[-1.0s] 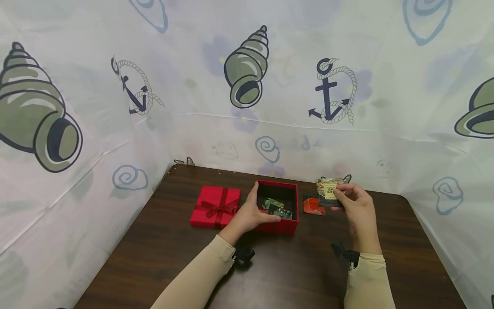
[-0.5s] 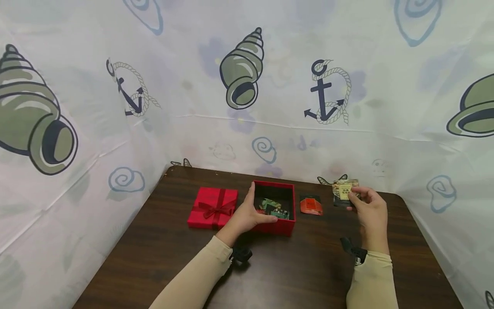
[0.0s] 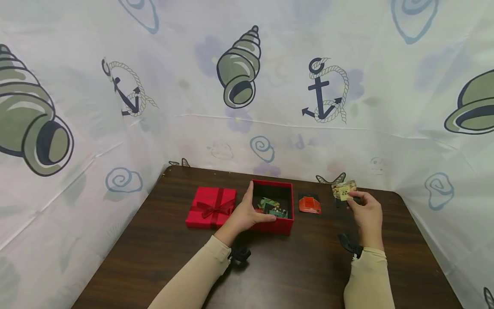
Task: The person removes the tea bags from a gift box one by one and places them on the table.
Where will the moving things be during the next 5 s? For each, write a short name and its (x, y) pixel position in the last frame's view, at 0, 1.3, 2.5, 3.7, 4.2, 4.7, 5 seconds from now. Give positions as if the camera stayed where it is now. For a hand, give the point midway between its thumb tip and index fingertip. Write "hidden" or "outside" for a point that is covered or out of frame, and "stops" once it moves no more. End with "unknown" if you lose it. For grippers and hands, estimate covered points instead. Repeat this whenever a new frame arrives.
yellow tea bag: (344, 192) (340, 205) stops
right hand: (342, 195) (335, 207) (331, 207) (333, 207) (342, 200) (339, 189) (332, 187)

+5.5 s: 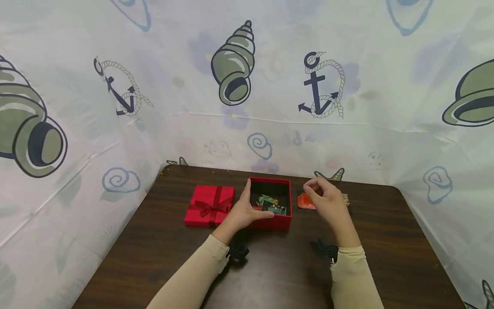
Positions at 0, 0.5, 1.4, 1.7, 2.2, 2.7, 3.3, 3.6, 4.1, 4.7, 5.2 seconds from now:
teal tea bag: (276, 209) (276, 209) hidden hidden hidden hidden hidden hidden (267, 204) (268, 202) (264, 198)
right hand: (298, 188) (269, 192) (260, 196) (255, 196) (255, 198) (254, 200) (254, 206) (254, 203) (255, 195) (256, 189) (259, 184)

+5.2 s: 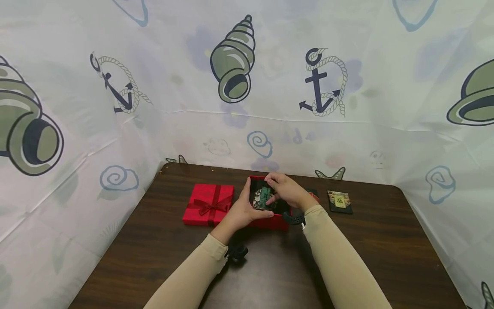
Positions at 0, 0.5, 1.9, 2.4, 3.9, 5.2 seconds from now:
teal tea bag: (263, 197) (263, 188) (366, 175) (381, 180) (374, 208) (372, 206)
right hand: (258, 183) (258, 182) (370, 171) (378, 180) (370, 209) (366, 209)

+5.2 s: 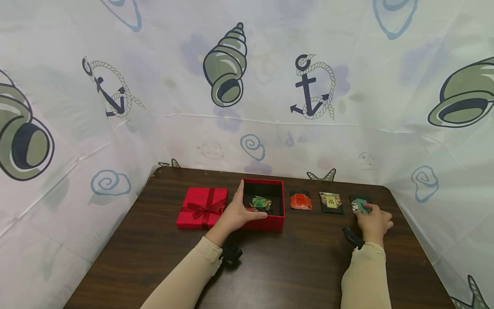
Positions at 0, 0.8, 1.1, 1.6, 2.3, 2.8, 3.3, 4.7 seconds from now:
right hand: (356, 209) (358, 208) (359, 204) (357, 189) (337, 176) (305, 179) (264, 178) (255, 200)

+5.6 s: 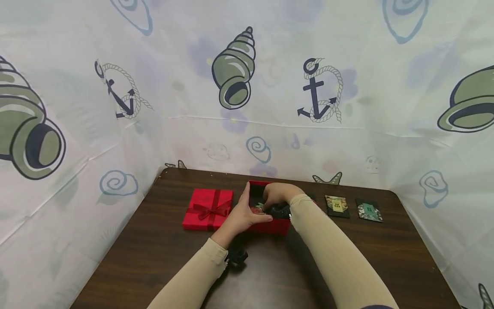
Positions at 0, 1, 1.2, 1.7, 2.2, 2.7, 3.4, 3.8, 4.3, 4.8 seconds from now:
green tea bag: (260, 205) (259, 198) (261, 197) (260, 195) (266, 188) (273, 182) (299, 196) (310, 210) (312, 228) (311, 229)
right hand: (257, 208) (257, 200) (256, 197) (254, 191) (258, 183) (267, 182) (297, 192) (308, 207) (309, 223) (306, 230)

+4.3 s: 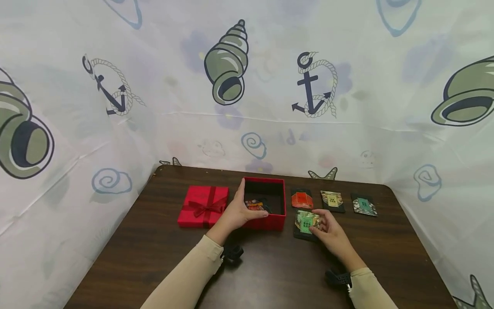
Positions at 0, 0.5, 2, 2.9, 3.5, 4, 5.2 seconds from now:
right hand: (304, 219) (301, 226) (296, 228) (301, 223) (307, 219) (307, 209) (254, 176)

